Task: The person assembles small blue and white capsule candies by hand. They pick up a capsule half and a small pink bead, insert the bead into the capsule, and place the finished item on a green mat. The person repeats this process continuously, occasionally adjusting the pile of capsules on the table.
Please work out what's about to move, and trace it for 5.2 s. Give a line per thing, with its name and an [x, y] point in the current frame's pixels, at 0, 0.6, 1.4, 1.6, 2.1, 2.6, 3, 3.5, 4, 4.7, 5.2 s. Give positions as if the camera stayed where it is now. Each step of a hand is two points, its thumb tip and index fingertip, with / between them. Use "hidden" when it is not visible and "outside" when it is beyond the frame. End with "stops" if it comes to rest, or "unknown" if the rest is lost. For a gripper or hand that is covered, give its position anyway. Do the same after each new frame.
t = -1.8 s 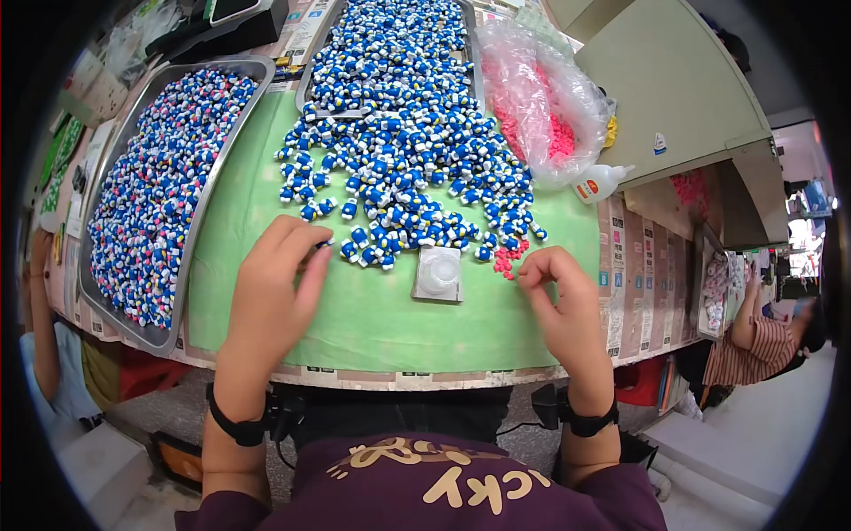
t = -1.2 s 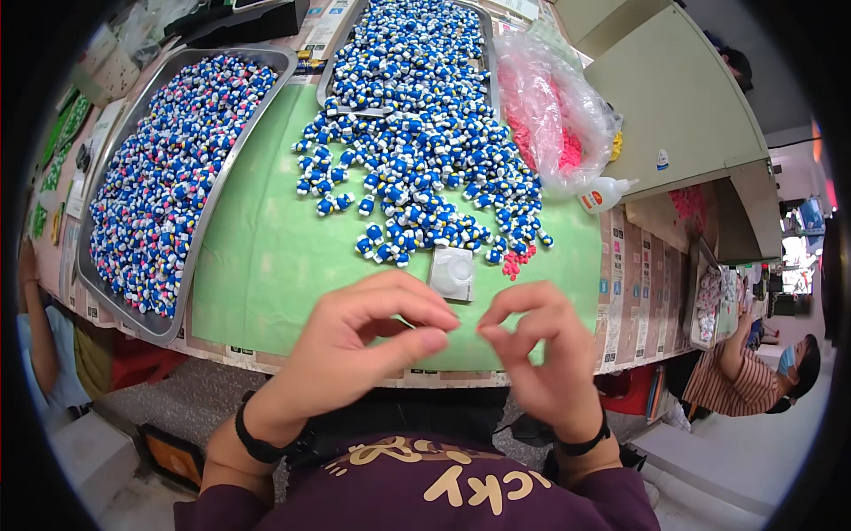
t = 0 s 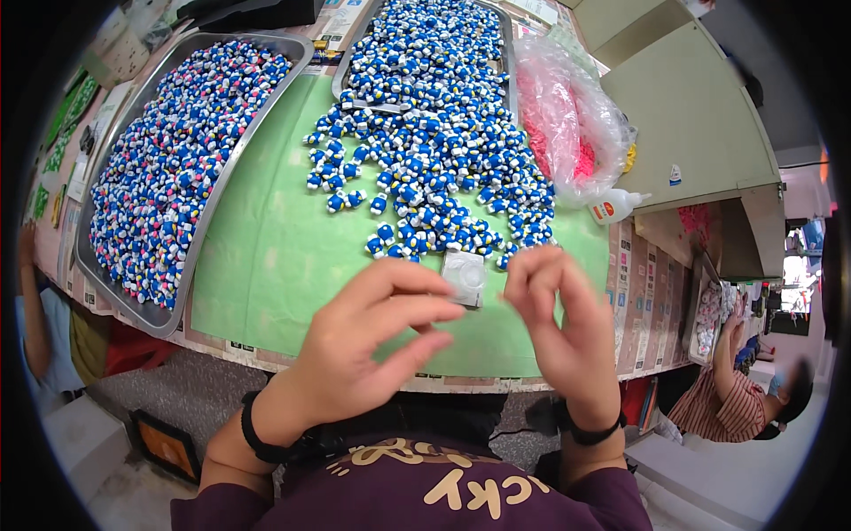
blue and white capsule toy: hidden [416, 291] [442, 303] [295, 257] hidden hidden hidden hidden hidden hidden hidden
blue and white capsule toy: [375, 247] [375, 247] [375, 247] [375, 247] [386, 239] [367, 258] [369, 264] [372, 273] [375, 283] [451, 296] [196, 229]
small pink bead: hidden hidden hidden hidden hidden hidden [494, 345] [478, 324] [488, 269] [460, 299] hidden
left hand: [436, 331]/[452, 315] [405, 312]/[411, 276] [427, 324]/[430, 305] [294, 270]/[279, 259] [365, 264]/[378, 244] [363, 270]/[373, 246] [466, 354]/[479, 343] [449, 337]/[460, 328] [373, 300]/[382, 270] [440, 322]/[438, 281] [193, 235]/[183, 227]
right hand: [517, 302]/[533, 306] [517, 279]/[512, 278] [452, 315]/[488, 322] [547, 282]/[584, 289] [560, 290]/[565, 284] [534, 298]/[539, 293] [504, 346]/[533, 354] [499, 320]/[523, 330] [513, 266]/[511, 261] [483, 309]/[492, 311] [586, 269]/[615, 282]

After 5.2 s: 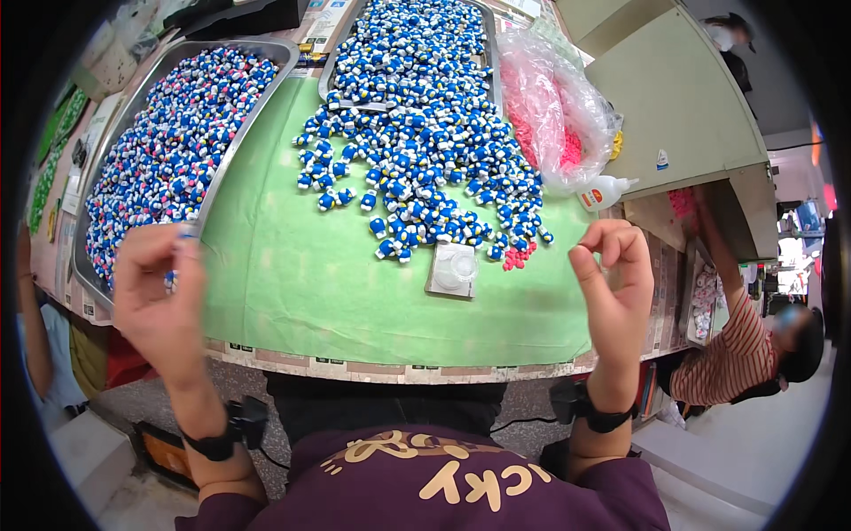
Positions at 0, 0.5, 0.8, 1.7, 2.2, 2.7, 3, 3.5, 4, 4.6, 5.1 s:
blue and white capsule toy: [386, 248] [385, 248] [367, 252] [411, 303] [442, 337] [401, 284] [431, 287] [389, 314] hidden hidden hidden
small pink bead: hidden hidden hidden [458, 337] [468, 297] [476, 263] [439, 299] hidden hidden hidden hidden
left hand: [185, 241]/[175, 233] [377, 256]/[385, 236] [359, 262]/[378, 236] [449, 337]/[453, 336] [439, 344]/[453, 334] [391, 303]/[398, 269] [420, 312]/[417, 273] [367, 327]/[371, 313] [130, 225]/[122, 204] [380, 266]/[390, 246] [349, 259]/[362, 227]
right hand: [572, 252]/[602, 263] [531, 275]/[538, 269] [514, 272]/[515, 270] [469, 341]/[500, 349] [507, 309]/[516, 305] [494, 256]/[508, 260] [453, 302]/[492, 315] [412, 328]/[458, 299] [570, 265]/[586, 261] [545, 247]/[554, 230] [554, 241]/[560, 232]

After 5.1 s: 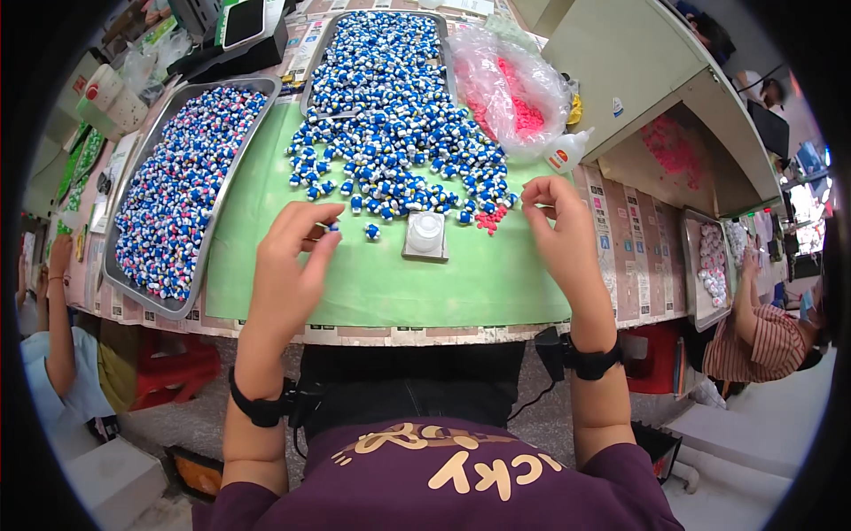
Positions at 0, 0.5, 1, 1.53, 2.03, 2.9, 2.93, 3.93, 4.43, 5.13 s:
blue and white capsule toy: [330, 228] [349, 237] [357, 283] hidden hidden [381, 241] [379, 240] hidden hidden hidden
left hand: [334, 235]/[341, 207] [341, 248]/[354, 216] [360, 294]/[366, 273] [400, 311]/[404, 301] [392, 286]/[400, 257] [375, 263]/[369, 229] [376, 264]/[370, 231] [344, 237]/[345, 212] [371, 254]/[376, 232] [407, 265]/[415, 262]
right hand: [528, 205]/[531, 195] [503, 235]/[505, 227] [483, 262]/[484, 252] [422, 310]/[430, 302] [455, 239]/[473, 239] [399, 247]/[440, 236] [399, 246]/[437, 237] [494, 230]/[495, 221] [501, 250]/[504, 245] [434, 261]/[461, 264]

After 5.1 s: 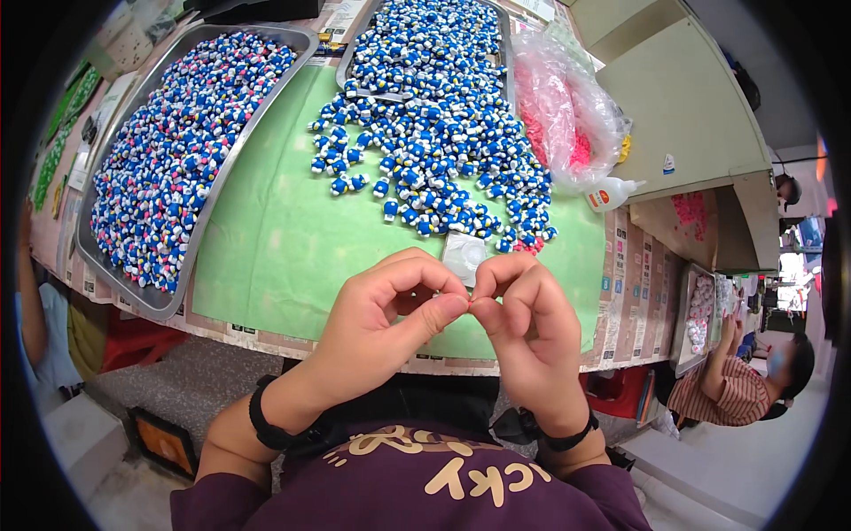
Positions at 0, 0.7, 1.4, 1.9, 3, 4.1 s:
blue and white capsule toy: [409, 255] [425, 266] [374, 270] hidden hidden hidden
small pink bead: [469, 300] [482, 263] hidden hidden hidden hidden
left hand: [452, 302]/[458, 298] [414, 285]/[417, 251] [351, 275]/[345, 265] [333, 198]/[340, 163] [344, 245]/[361, 224] [423, 306]/[445, 287]
right hand: [479, 301]/[514, 315] [489, 261]/[530, 266] [500, 267]/[541, 275] [537, 257]/[535, 250] [523, 273]/[519, 270] [513, 278]/[515, 278]

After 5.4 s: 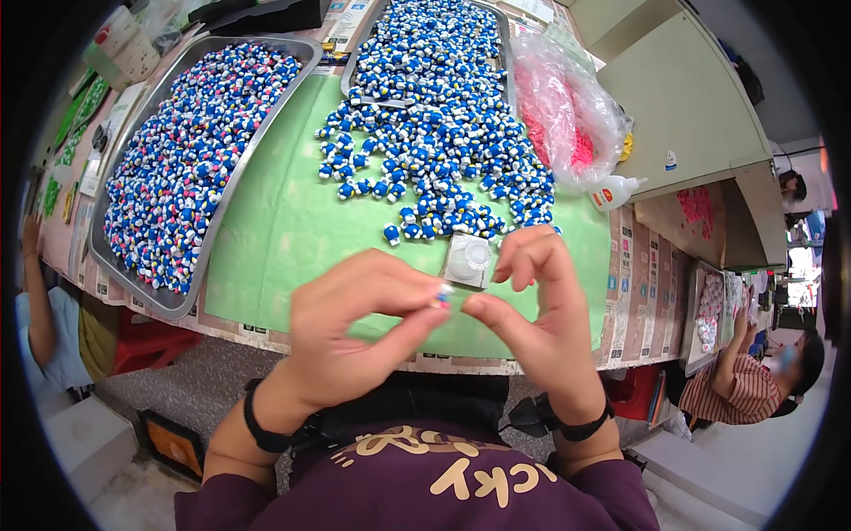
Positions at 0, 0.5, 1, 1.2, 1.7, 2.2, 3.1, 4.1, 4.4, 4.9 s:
blue and white capsule toy: [392, 235] [392, 235] [386, 236] [384, 237] hidden hidden [395, 271] [452, 292] [162, 219] hidden
small pink bead: hidden hidden hidden hidden hidden hidden [484, 247] [454, 299] hidden hidden
left hand: [421, 302]/[426, 282] [299, 222]/[306, 194] [361, 243]/[373, 226] [373, 238]/[372, 226] [409, 295]/[424, 291] [436, 316]/[427, 315] [396, 286]/[407, 257] [439, 313]/[444, 290] [162, 226]/[153, 217] [407, 239]/[419, 217]
right hand: [468, 294]/[513, 284] [547, 259]/[551, 253] [499, 254]/[501, 249] [496, 269]/[500, 262] [470, 320]/[489, 324] [456, 333]/[476, 326] [498, 242]/[520, 242] [463, 288]/[513, 283] [568, 268]/[582, 270] [534, 272]/[536, 269]

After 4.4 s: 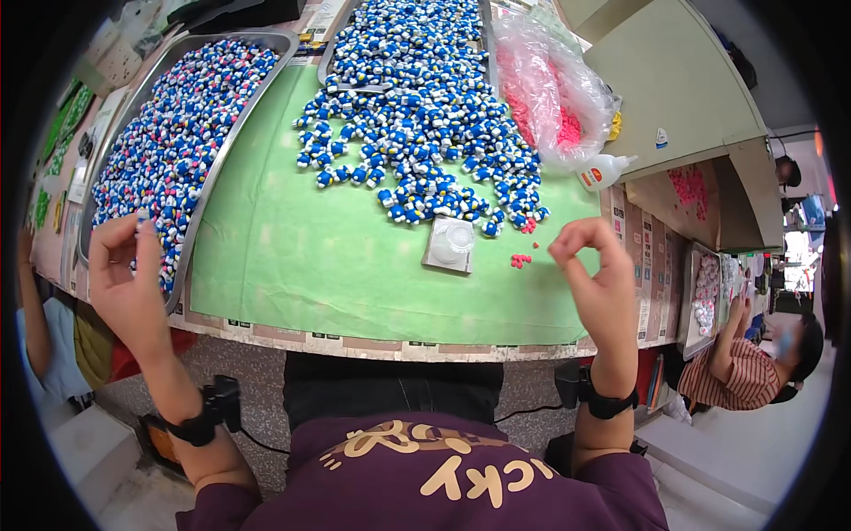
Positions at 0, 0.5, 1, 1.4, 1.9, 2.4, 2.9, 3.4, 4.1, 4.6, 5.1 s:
blue and white capsule toy: hidden hidden hidden hidden [420, 266] [399, 243] [442, 256] [157, 205] hidden hidden hidden
small pink bead: hidden hidden hidden [476, 302] [476, 233] [467, 246] hidden hidden hidden hidden hidden
blue and white capsule toy: hidden hidden hidden hidden hidden hidden hidden [409, 225] [388, 245] [368, 264] [426, 249]
small pink bead: hidden hidden hidden hidden hidden hidden hidden hidden hidden [471, 231] [462, 247]
left hand: [144, 227]/[135, 219] [388, 225]/[398, 202] [372, 233]/[375, 225] [458, 305]/[466, 298] [413, 274]/[419, 254] [388, 258]/[389, 229] [440, 288]/[430, 256] [160, 211]/[151, 205] [404, 241]/[407, 227] [363, 268]/[376, 242] [414, 271]/[410, 233]
right hand: [558, 249]/[572, 251] [522, 255]/[524, 252] [520, 271]/[522, 271] [485, 300]/[513, 308] [491, 233]/[500, 226] [483, 235]/[504, 232] [454, 263]/[485, 268] [567, 243]/[574, 240] [551, 258]/[558, 260] [494, 234]/[499, 231] [473, 245]/[501, 248]

